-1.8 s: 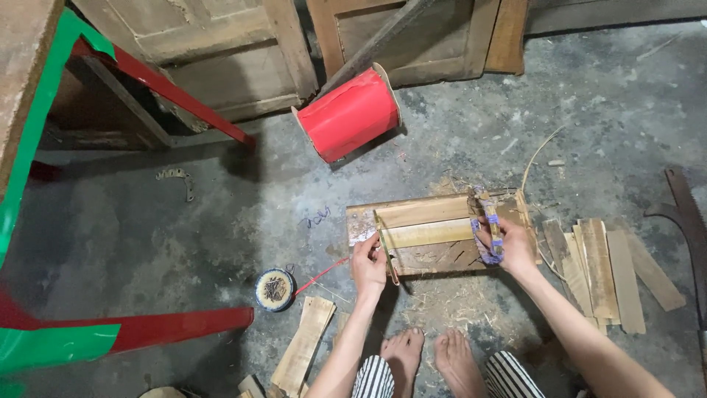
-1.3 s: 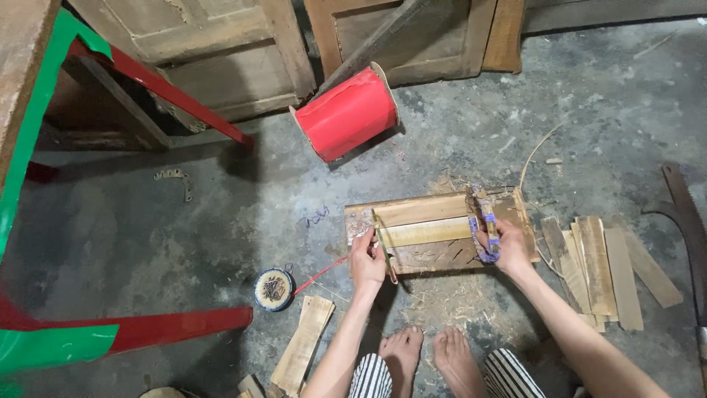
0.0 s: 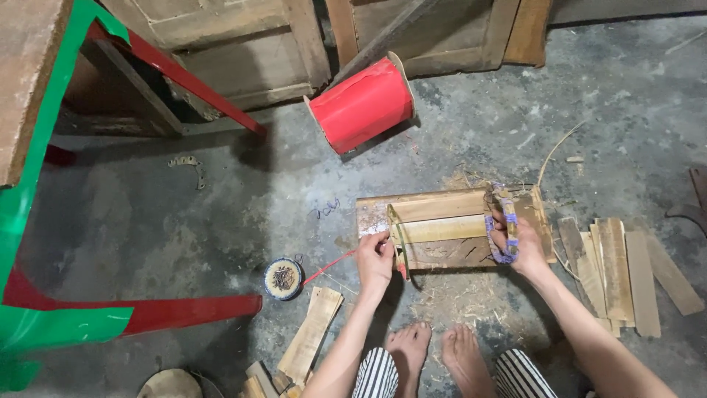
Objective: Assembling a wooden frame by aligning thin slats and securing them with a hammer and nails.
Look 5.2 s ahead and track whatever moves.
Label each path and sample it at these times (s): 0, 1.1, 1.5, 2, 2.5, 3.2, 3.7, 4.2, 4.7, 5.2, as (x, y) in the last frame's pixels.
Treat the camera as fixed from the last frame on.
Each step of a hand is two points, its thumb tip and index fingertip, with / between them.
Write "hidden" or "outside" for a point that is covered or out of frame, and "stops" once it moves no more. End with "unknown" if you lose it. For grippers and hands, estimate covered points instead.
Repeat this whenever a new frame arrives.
right hand: (488, 235)/(493, 217) (486, 236)/(491, 217) (490, 235)/(494, 215) (491, 235)/(496, 216) (491, 235)/(496, 216) (491, 235)/(497, 216) (491, 233)/(498, 215) (491, 239)/(498, 232) (612, 285)/(602, 268) outside/(616, 387)

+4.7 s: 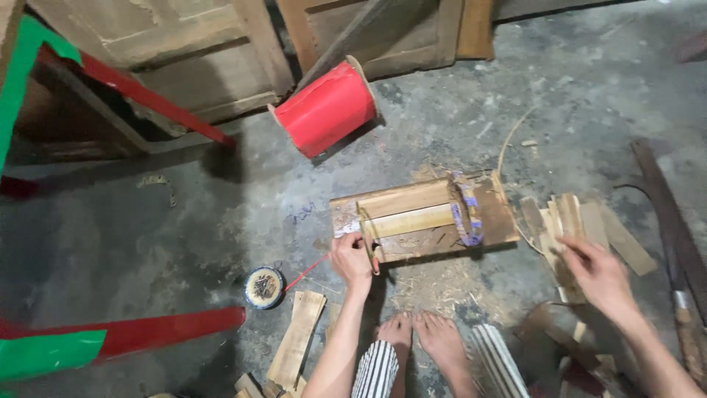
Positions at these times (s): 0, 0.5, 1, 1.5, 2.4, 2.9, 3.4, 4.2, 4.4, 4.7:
claw hammer with wooden handle: (558, 339) (562, 338) (557, 331) (496, 315) (389, 244) stops
right hand: (568, 254)/(559, 240) (577, 365)/(586, 350) (573, 358)/(577, 351) (502, 351)/(510, 328) (399, 269)/(400, 238) (397, 264)/(395, 239) stops

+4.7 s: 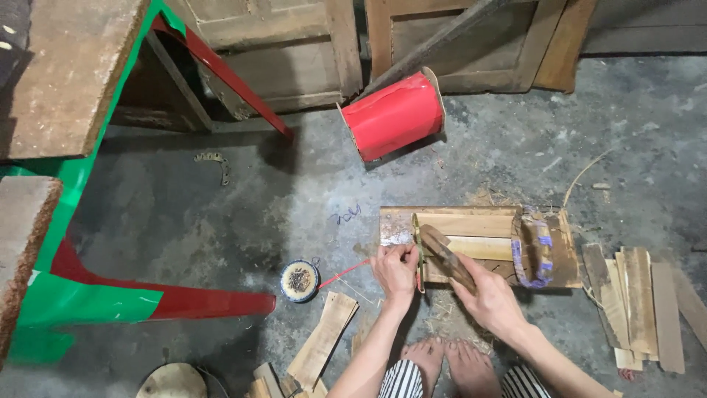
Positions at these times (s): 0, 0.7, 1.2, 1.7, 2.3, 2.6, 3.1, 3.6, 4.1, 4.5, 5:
claw hammer with wooden handle: (446, 256) (446, 256) (447, 255) (462, 261) (471, 264) (473, 265) (493, 292) (684, 320) (627, 326) (589, 289) (575, 327)
left hand: (417, 248)/(412, 249) (417, 246)/(414, 247) (414, 249)/(413, 245) (416, 246)/(414, 245) (417, 248)/(412, 239) (417, 247)/(414, 238) (416, 247)/(414, 240) (406, 255)/(408, 243) (482, 308)/(485, 294) (468, 330)/(479, 324) (404, 249)/(402, 235)
right hand: (457, 285)/(453, 253) (456, 284)/(456, 254) (455, 284)/(454, 254) (470, 289)/(470, 260) (478, 291)/(480, 265) (479, 294)/(484, 266) (493, 326)/(497, 303) (660, 355)/outside (616, 360)/(640, 334) (585, 319)/(597, 298) (574, 353)/(580, 339)

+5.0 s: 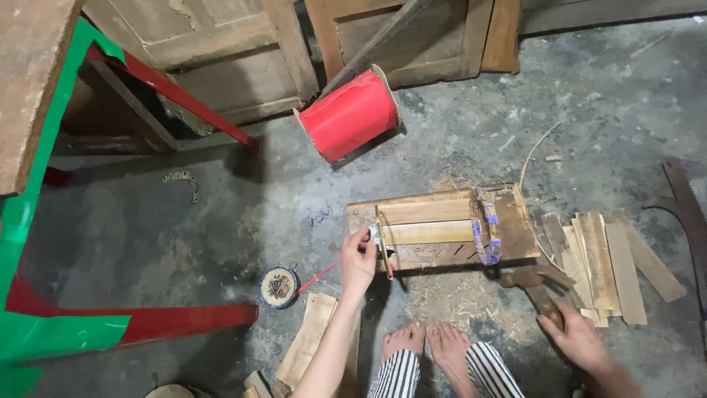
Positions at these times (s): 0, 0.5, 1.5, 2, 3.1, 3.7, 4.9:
right hand: (541, 319)/(547, 306) (499, 235)/(493, 223) (485, 230)/(487, 223) (477, 229)/(481, 216) (479, 228)/(481, 222) (476, 228)/(478, 219) (470, 228)/(476, 214)

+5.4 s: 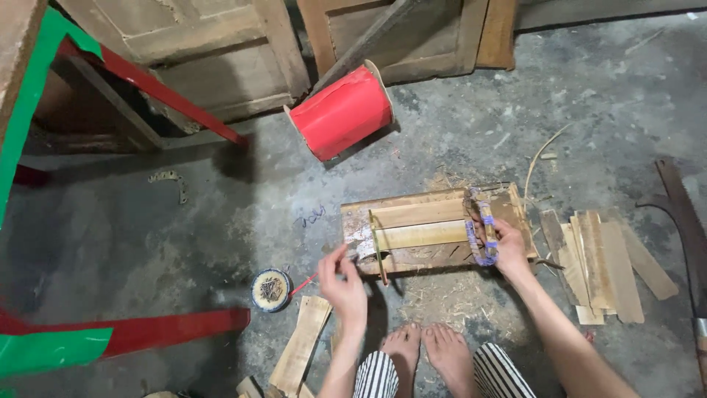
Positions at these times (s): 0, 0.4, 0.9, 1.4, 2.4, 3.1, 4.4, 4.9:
claw hammer with wooden handle: hidden hidden hidden hidden (539, 291) (501, 242) (490, 235) (488, 239)
left hand: (343, 262)/(345, 247) (461, 268)/(467, 251) (467, 251)/(471, 238) (467, 252)/(471, 235) (459, 256)/(471, 235) (455, 252)/(467, 244) (452, 256)/(467, 236) (455, 254)/(467, 237)
right hand: (477, 232)/(479, 219) (474, 234)/(480, 219) (490, 230)/(477, 219) (491, 229)/(478, 219) (541, 319)/(556, 312) (505, 276)/(505, 247) (494, 272)/(503, 238) (491, 271)/(501, 239)

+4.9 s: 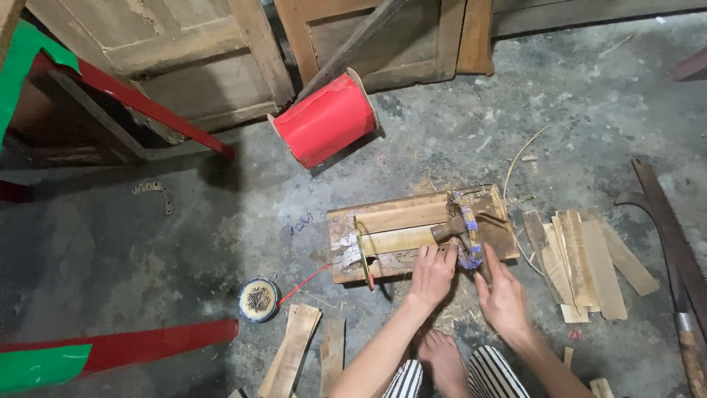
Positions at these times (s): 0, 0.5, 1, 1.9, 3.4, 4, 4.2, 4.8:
claw hammer with wooden handle: (474, 242) (474, 242) (474, 242) (473, 240) (474, 244) (528, 256) (551, 279) (543, 292)
left hand: (443, 258)/(454, 241) (443, 256)/(453, 240) (446, 256)/(454, 241) (442, 257)/(453, 241) (442, 258)/(454, 241) (443, 261)/(457, 237) (446, 269)/(454, 239) (366, 300)/(368, 289)
right hand: (478, 274)/(486, 242) (480, 276)/(488, 242) (479, 277)/(488, 245) (474, 280)/(486, 247) (481, 280)/(486, 245) (520, 286)/(538, 259) (548, 308)/(565, 287) (551, 272)/(550, 256)

